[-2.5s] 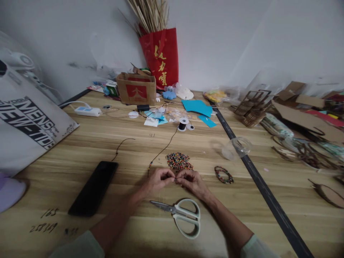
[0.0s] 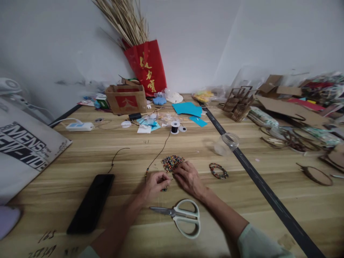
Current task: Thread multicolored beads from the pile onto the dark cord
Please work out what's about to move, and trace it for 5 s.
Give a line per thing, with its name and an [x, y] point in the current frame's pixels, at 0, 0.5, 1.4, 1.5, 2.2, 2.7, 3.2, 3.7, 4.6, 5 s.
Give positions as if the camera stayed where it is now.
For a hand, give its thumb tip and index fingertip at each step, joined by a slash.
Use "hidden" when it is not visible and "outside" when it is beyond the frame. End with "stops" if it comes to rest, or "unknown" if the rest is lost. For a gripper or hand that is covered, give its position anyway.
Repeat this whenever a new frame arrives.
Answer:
right hand: [176, 174]/[174, 175] [174, 174]/[173, 175] [173, 182]/[174, 184] stops

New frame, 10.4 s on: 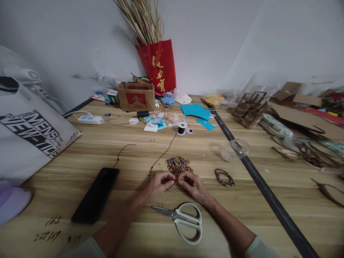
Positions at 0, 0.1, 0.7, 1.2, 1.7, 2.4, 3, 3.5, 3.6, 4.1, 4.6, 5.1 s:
left hand: [175, 183]/[176, 183] [176, 184]/[176, 184] [177, 186]/[176, 184] [177, 188]/[174, 187] [177, 187]/[174, 187] [177, 186]/[174, 186] [176, 181]/[172, 183] [174, 178]/[170, 179] stops
right hand: [178, 182]/[179, 184] [179, 182]/[179, 184] [178, 182]/[178, 185] [178, 183]/[178, 186] [176, 184]/[177, 185] [177, 183]/[178, 186] [183, 176]/[183, 178] [188, 169]/[188, 172] [188, 170]/[187, 172] [187, 171]/[186, 174] [188, 171]/[186, 174] [187, 175]/[186, 178]

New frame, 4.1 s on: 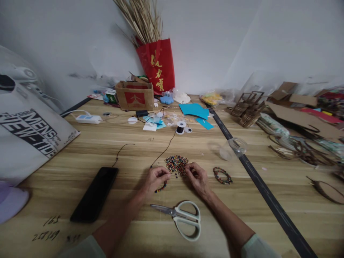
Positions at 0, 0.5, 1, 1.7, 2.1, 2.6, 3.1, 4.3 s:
right hand: [186, 170]/[185, 172] [187, 170]/[185, 172] [186, 174]/[185, 176] [184, 178]/[182, 178] [184, 177]/[181, 178] [185, 178]/[183, 178] [184, 178]/[182, 178] [177, 183]/[177, 185]

